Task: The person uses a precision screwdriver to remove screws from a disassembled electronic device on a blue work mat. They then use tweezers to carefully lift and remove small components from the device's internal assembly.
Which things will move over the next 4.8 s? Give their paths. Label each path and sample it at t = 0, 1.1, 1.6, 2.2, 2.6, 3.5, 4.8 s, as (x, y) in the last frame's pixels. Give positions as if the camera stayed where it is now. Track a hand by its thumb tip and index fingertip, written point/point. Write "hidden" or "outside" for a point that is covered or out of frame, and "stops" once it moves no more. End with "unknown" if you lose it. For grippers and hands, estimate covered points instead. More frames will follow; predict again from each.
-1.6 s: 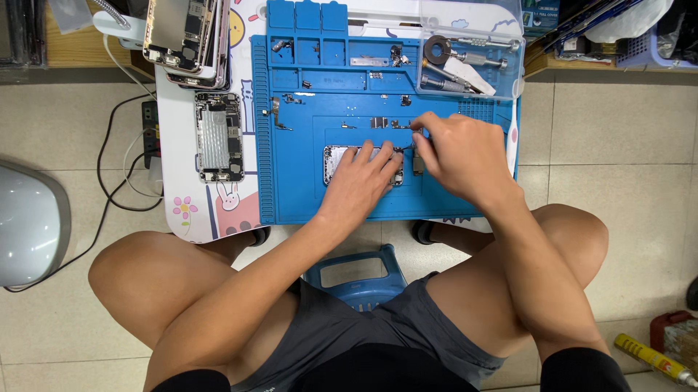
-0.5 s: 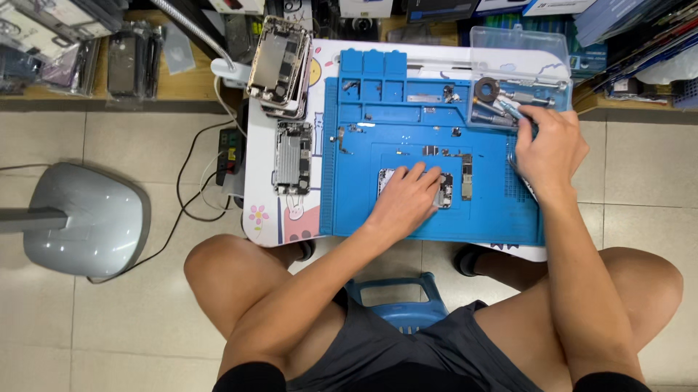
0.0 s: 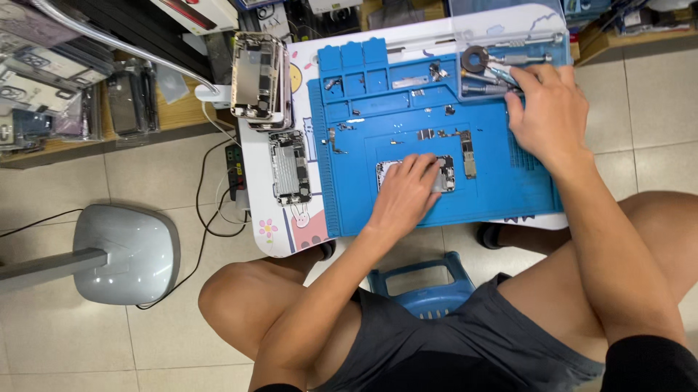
curved metal tweezers: hidden (522, 141) (523, 142) (538, 149) (538, 147) (521, 128) (458, 164)
left hand: (438, 194)/(438, 161) (397, 190)/(406, 200) (414, 216)/(419, 187) (428, 211)/(420, 188) (426, 208)/(421, 185) (412, 191)/(416, 187) (421, 182)/(425, 181)
right hand: (510, 92)/(512, 69) (539, 149)/(537, 151) (527, 162)/(533, 150) (538, 153)/(540, 146) (526, 148)/(525, 141) (503, 123)/(504, 117) (435, 178)/(427, 176)

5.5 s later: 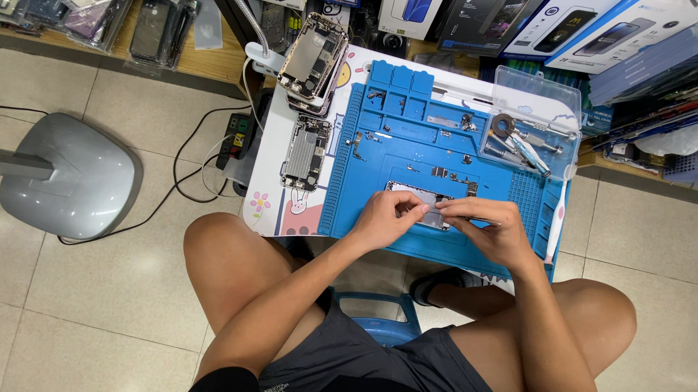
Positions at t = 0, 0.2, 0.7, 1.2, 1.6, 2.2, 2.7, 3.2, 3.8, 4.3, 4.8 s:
curved metal tweezers: (467, 216) (470, 211) (480, 209) (470, 212) (470, 208) (521, 146) (482, 142) (472, 142) stops
left hand: (424, 207)/(424, 215) (424, 205)/(425, 212) (419, 206)/(417, 197) (425, 212)/(425, 211) (420, 202)/(420, 204) (419, 201)/(404, 204) (409, 220)/(413, 204) stops
right hand: (446, 215)/(438, 214) (452, 212)/(448, 208) (452, 208)/(445, 204) (450, 213)/(442, 209) (458, 207)/(449, 204) (494, 140)/(494, 135) (471, 139)/(468, 136) (467, 141)/(463, 138) stops

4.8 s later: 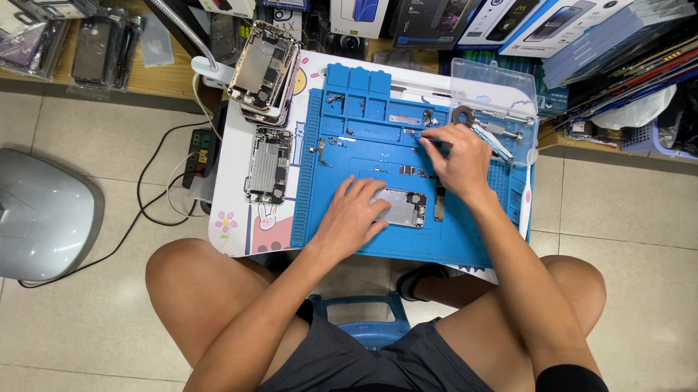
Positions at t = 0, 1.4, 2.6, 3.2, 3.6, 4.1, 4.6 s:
curved metal tweezers: (431, 137) (472, 189) (432, 230) stops
left hand: (384, 223)/(385, 207) (385, 225)/(388, 209) (397, 226)/(399, 224) stops
right hand: (426, 137)/(422, 136) (454, 192)/(449, 189) (428, 229)/(422, 230) stops

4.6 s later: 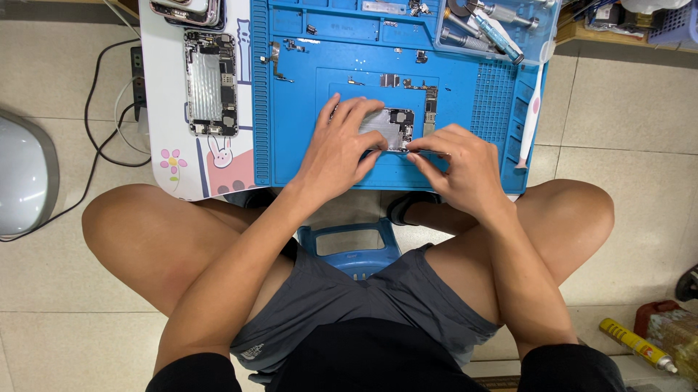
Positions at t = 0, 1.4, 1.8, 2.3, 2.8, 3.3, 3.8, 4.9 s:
curved metal tweezers: (421, 151) (418, 151) (420, 149) (500, 114) (441, 123) (439, 119) (435, 119) (419, 118)
open silver phone housing: (375, 130) (375, 129) (378, 129) (383, 133) (381, 138) (372, 122) (370, 121) (357, 111)
left hand: (377, 151)/(383, 149) (375, 152)/(385, 137) (376, 150)/(390, 128) (374, 148)/(397, 124) (371, 143)/(396, 123) (360, 117)/(376, 116) (355, 117)/(373, 111) (344, 108)/(359, 97)
right hand: (414, 152)/(409, 151) (413, 152)/(408, 149) (413, 151)/(409, 148) (490, 110)/(478, 97) (420, 128)/(420, 121) (412, 118)/(412, 114) (409, 115)/(409, 113) (417, 137)/(431, 114)

